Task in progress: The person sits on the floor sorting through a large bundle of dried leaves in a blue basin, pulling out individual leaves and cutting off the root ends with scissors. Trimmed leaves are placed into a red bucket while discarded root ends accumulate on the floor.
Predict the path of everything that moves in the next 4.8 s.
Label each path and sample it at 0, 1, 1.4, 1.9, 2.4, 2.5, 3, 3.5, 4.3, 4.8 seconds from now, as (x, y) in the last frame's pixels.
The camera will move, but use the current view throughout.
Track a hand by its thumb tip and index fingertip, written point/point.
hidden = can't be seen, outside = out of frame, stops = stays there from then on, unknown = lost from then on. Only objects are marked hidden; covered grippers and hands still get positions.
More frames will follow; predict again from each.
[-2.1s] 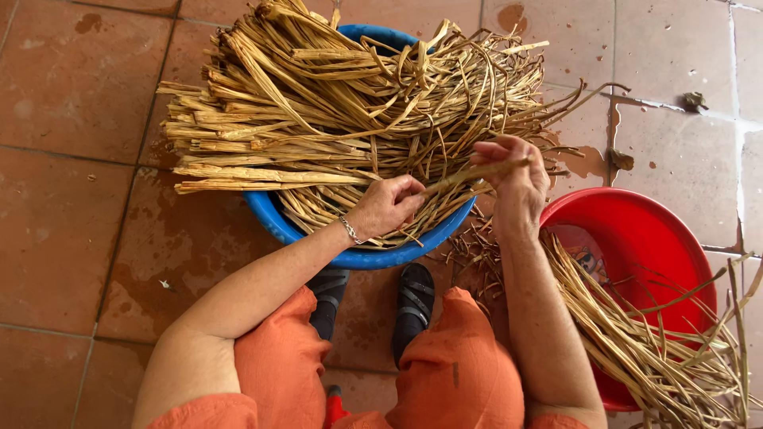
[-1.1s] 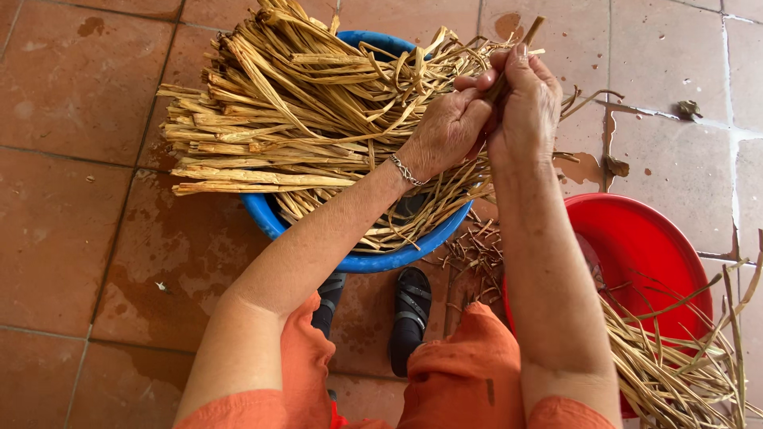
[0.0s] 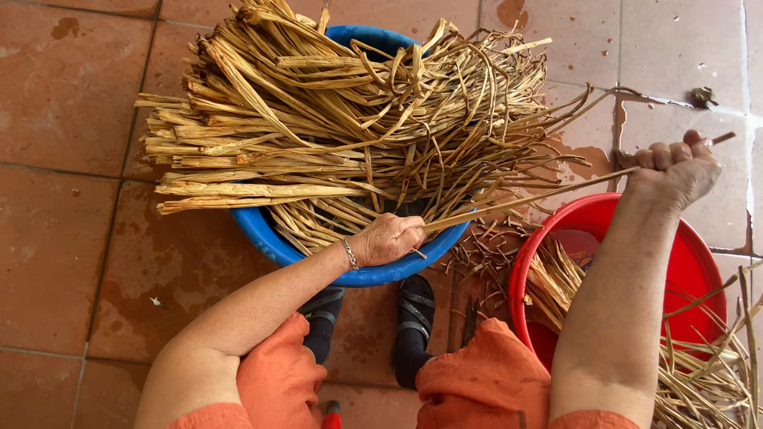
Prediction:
long dried leaf: (531, 199) (440, 153) (448, 145) (463, 150) (481, 172) (487, 170) (542, 175) (447, 182) (387, 241) (560, 242)
left hand: (419, 236)/(410, 241) (394, 190)/(396, 200) (420, 178)/(421, 198) (425, 192)/(429, 211) (423, 220)/(427, 237) (417, 226)/(420, 241) (335, 210)/(328, 227) (344, 223)/(352, 187) (348, 256)/(353, 238) (370, 241)/(372, 219)
right hand: (708, 139)/(701, 131) (430, 159)/(421, 176) (450, 131)/(441, 137) (486, 112)/(479, 116) (543, 114)/(528, 119) (557, 116)/(536, 120) (642, 127)/(621, 120) (464, 168)/(460, 171) (394, 224)/(397, 218) (648, 263)/(645, 255)

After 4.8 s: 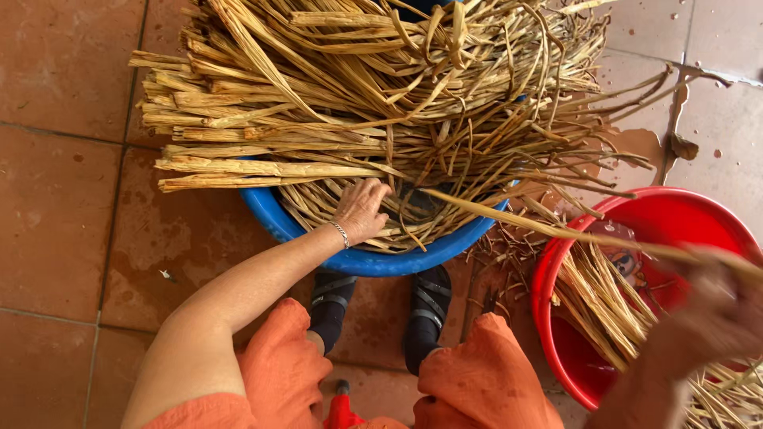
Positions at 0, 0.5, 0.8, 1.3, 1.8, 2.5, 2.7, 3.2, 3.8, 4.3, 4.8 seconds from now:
long dried leaf: (596, 240) (644, 342) (623, 340) hidden hidden hidden hidden hidden hidden hidden hidden
long dried leaf: hidden (418, 216) (423, 190) (387, 91) (480, 160) (443, 155) (472, 95) (542, 128) (572, 167) (577, 192) (509, 116)
left hand: (385, 220)/(388, 197) (378, 221)/(377, 221) (361, 199)/(357, 202) (341, 151)/(338, 157) (340, 187)/(335, 188) (387, 139)/(384, 144) (458, 106)/(477, 97) (517, 149)/(530, 126) (487, 207)/(486, 207) (438, 226)/(435, 231) (466, 159)/(463, 181)
right hand: (698, 272)/(696, 263) (712, 422)/(703, 419) (658, 385)/(654, 391) (496, 243)/(492, 242) (474, 155)/(456, 149) (467, 112)/(459, 110) (486, 104)/(468, 96) (625, 59)/(591, 75) outside/(757, 76) outside (534, 81)/(502, 91)

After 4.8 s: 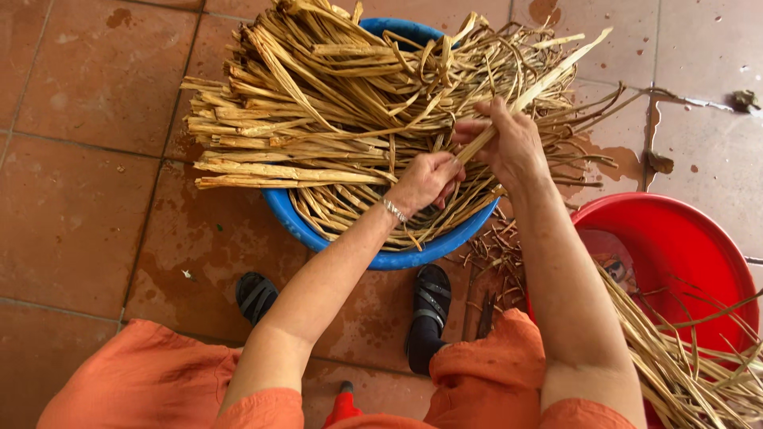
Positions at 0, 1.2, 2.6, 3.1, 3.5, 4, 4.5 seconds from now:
long dried leaf: (495, 129) (550, 170) (388, 230) (494, 198) (620, 291) (643, 349) (630, 353)
large bundle of dried leaves: (381, 83) (381, 83) (381, 83) (381, 83) (388, 94) (392, 130) (374, 154)
left hand: (459, 166)/(458, 186) (434, 233)/(433, 249) (359, 243)/(359, 233) (374, 157)/(387, 74) (370, 120)/(381, 78) (366, 141)/(361, 147) (319, 224)/(337, 199)
right hand: (515, 99)/(489, 109) (664, 107)/(638, 122) (393, 237)/(378, 219) (560, 163)/(545, 164) (661, 324)/(650, 324) (561, 377)/(557, 375) (681, 405)/(682, 405)

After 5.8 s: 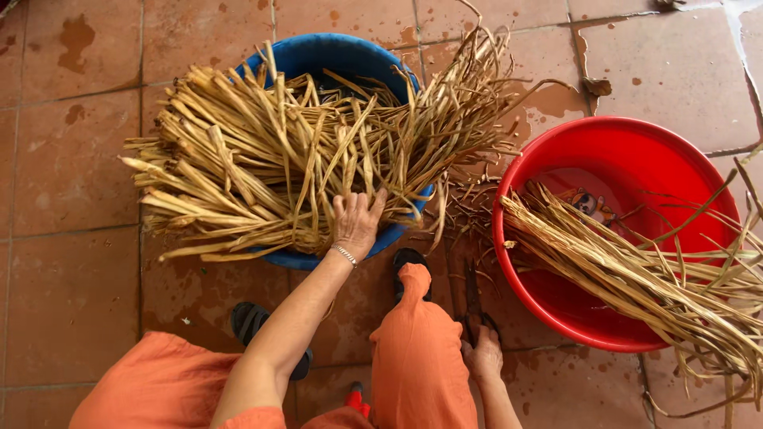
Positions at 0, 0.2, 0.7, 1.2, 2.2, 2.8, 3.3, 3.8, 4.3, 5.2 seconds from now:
black scissors: (475, 310) (473, 309) (474, 310) (484, 321) (464, 302) (468, 306) (470, 321) (457, 329) (450, 332) (509, 346)
left hand: (373, 215)/(382, 186) (376, 233)/(379, 185) (401, 173)/(397, 172) (415, 186)/(408, 185) (417, 238)/(416, 216) (397, 231)/(403, 215) (350, 237)/(320, 204) (343, 217)/(327, 176) (410, 230)/(402, 220) (418, 231)/(416, 222)
right hand: (459, 338)/(478, 322) (468, 344)/(484, 327) (473, 343)/(488, 320) (470, 333)/(486, 310) (466, 314)/(467, 289) (464, 314)/(466, 295) (473, 332)/(475, 296) (463, 330)/(463, 286) (464, 332)/(453, 293) (518, 361)/(520, 314)

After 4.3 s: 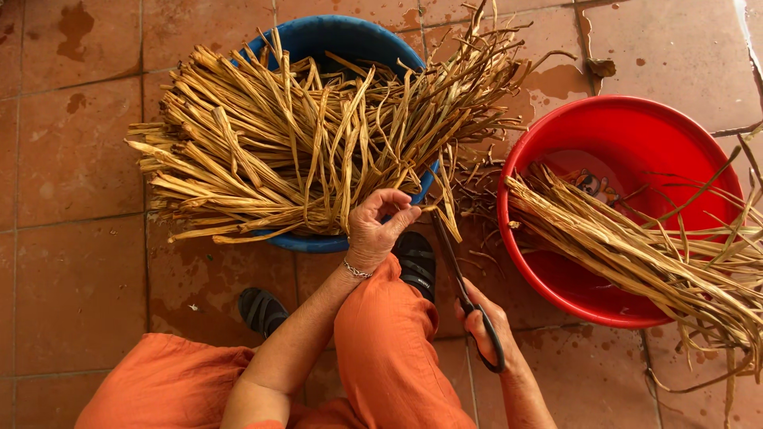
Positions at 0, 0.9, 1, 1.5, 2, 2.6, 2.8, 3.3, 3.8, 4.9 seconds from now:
black scissors: (465, 298) (527, 311) (504, 315) (457, 262) (482, 288) (470, 272) (458, 265) (470, 276) (480, 278) (460, 267)
left hand: (416, 212)/(408, 202) (424, 214)/(422, 205) (405, 194)/(400, 187) (409, 213)/(409, 213) (398, 167)/(395, 168) (401, 173)/(401, 169) (413, 200)/(414, 194) (415, 197)/(416, 198) (400, 136)/(396, 134) (433, 218)/(426, 200)
right hand: (471, 311)/(459, 274) (525, 338)/(526, 293) (497, 326)/(507, 285) (445, 277)/(463, 246) (476, 295)/(474, 280) (469, 291)/(469, 255) (457, 282)/(460, 246) (469, 283)/(459, 272) (480, 288)/(472, 267) (450, 280)/(459, 254)

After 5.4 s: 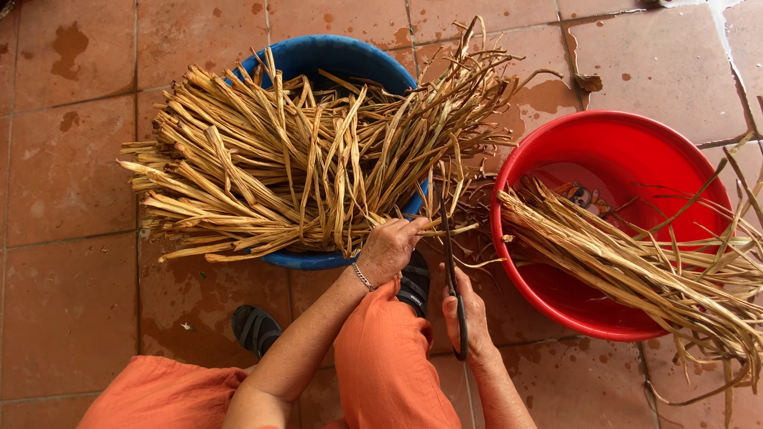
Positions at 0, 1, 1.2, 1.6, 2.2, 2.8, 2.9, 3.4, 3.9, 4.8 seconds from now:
black scissors: (452, 280) (485, 275) (498, 282) (494, 304) (522, 309) (490, 296) (475, 283) (478, 284) (492, 288) (485, 270)
red plastic bucket: (612, 225) (612, 225) (612, 225) (612, 225) (629, 222) (675, 207) stops
small bunch of trimmed leaves: (627, 266) (627, 266) (627, 266) (627, 266) (644, 260) (685, 248) stops
left hand: (421, 235)/(427, 216) (387, 249)/(396, 240) (407, 255)/(416, 239) (367, 214)/(369, 199) (419, 182)/(414, 162) (426, 218)/(423, 218) (425, 227)/(425, 224) (428, 239)/(427, 234) (416, 173)/(412, 167) (406, 230)/(409, 224)
right hand: (448, 297)/(448, 264) (501, 292)/(470, 261) (506, 294)/(483, 276) (495, 301)/(485, 311) (540, 302)/(507, 306) (498, 307)/(493, 279) (481, 298)/(480, 270) (479, 291)/(467, 278) (492, 305)/(486, 278) (510, 300)/(472, 261)

